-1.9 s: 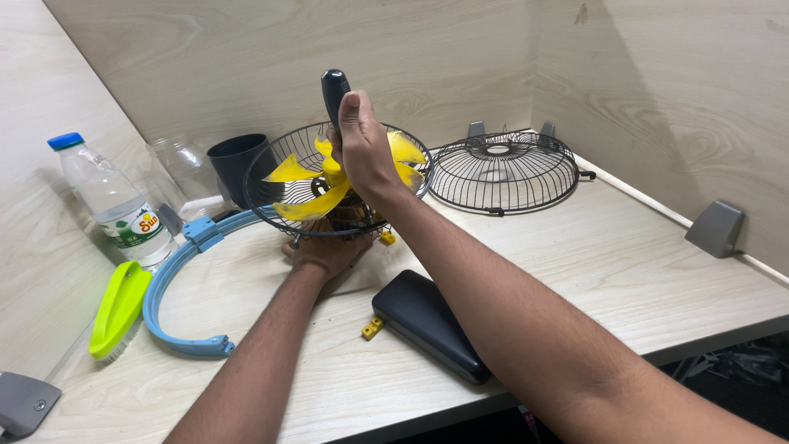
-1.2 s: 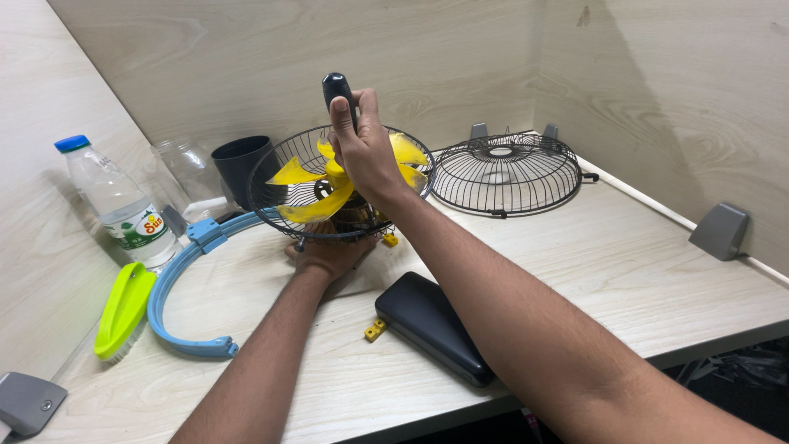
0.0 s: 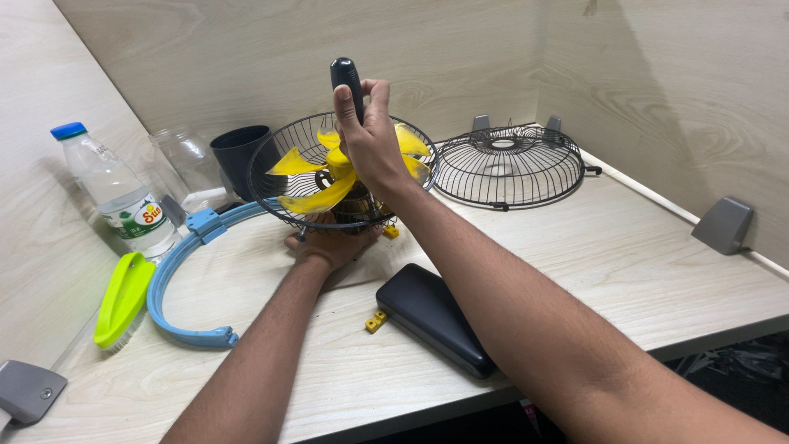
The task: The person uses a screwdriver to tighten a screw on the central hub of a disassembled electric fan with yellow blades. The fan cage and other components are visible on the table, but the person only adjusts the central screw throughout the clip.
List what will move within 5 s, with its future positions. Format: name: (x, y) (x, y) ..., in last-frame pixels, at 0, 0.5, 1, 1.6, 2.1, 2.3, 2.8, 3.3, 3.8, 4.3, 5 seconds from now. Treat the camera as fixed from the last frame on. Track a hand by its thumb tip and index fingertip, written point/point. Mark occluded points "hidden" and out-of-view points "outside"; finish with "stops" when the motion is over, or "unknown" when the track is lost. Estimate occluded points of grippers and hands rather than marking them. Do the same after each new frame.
black-handled screwdriver: (354, 99) (350, 100) (350, 97) (353, 98) (353, 94) (342, 93) (341, 93) (339, 93) (343, 92) (337, 93) (358, 93)
left hand: (383, 234)/(341, 194) (385, 233)/(349, 196) (383, 232)/(350, 195) (384, 230)/(357, 190) (382, 231)/(346, 195) (386, 228)/(353, 188) (384, 229)/(358, 188) (380, 231)/(344, 199) (383, 228)/(349, 187) (382, 230)/(350, 190) (384, 228)/(348, 195)
right hand: (340, 91)/(350, 94) (337, 93)/(342, 100) (338, 91)/(343, 100) (341, 93)/(345, 98) (342, 93)/(349, 95) (347, 90)/(339, 105) (348, 90)/(339, 107) (346, 87)/(340, 103) (350, 85)/(342, 99) (345, 87)/(337, 102) (346, 92)/(355, 90)

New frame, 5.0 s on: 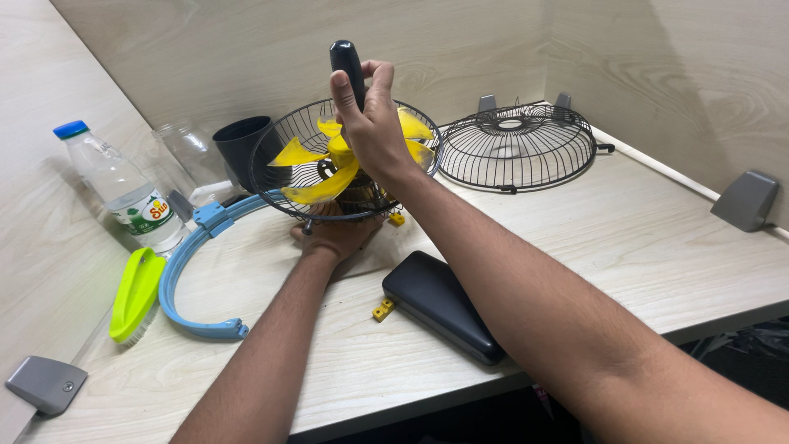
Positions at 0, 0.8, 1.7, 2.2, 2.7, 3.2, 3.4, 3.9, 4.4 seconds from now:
black-handled screwdriver: (354, 81) (336, 82) (345, 83) (349, 82) (349, 81) (348, 79) (336, 83) stops
right hand: (341, 80)/(351, 78) (343, 78)/(337, 96) (333, 77)/(343, 83) (336, 80)/(345, 82) (338, 79)/(347, 83) (343, 77)/(345, 82) (350, 74)/(334, 97) (344, 75)/(341, 90) (344, 77)/(339, 88)

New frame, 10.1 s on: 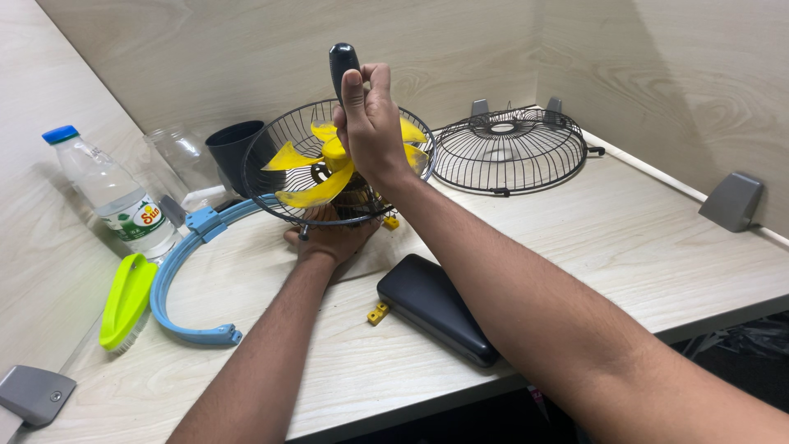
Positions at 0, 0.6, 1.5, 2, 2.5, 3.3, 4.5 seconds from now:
black-handled screwdriver: (344, 84) (356, 69) (344, 78) (330, 73) (357, 56) (332, 72) (318, 91)
left hand: (383, 223)/(345, 185) (382, 218)/(343, 191) (382, 219)/(343, 190) (384, 216)/(360, 186) (357, 203)/(347, 195) (358, 202)/(337, 189) (349, 204)/(337, 206)
right hand: (351, 77)/(349, 84) (364, 69)/(359, 64) (351, 72)/(350, 78) (318, 80)/(329, 64) (360, 53)/(355, 43) (308, 67)/(322, 54) (294, 94)/(310, 74)

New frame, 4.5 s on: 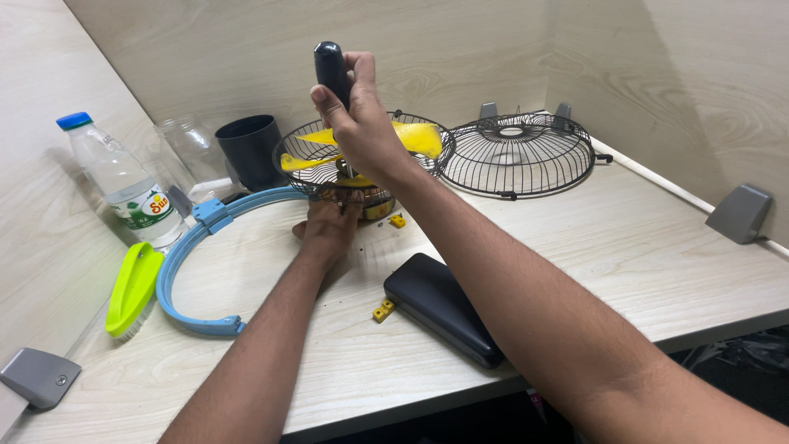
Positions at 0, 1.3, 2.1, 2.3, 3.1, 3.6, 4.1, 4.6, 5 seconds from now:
black-handled screwdriver: (338, 86) (348, 86) (350, 84) (347, 83) (344, 88) (357, 87) (348, 87) (353, 84) (346, 91)
left hand: (362, 200)/(349, 202) (364, 208)/(354, 200) (369, 216)/(341, 201) (367, 221)/(347, 221) (377, 217)/(328, 194) (383, 219)/(344, 196) (379, 216)/(341, 194) (376, 216)/(346, 191) (377, 218)/(342, 199)
right hand: (315, 88)/(331, 69) (330, 82)/(342, 70) (334, 78)/(340, 77) (329, 81)/(339, 77) (347, 73)/(333, 88) (348, 73)/(353, 79) (352, 68)/(343, 77) (348, 67)/(348, 78) (354, 72)/(341, 90)

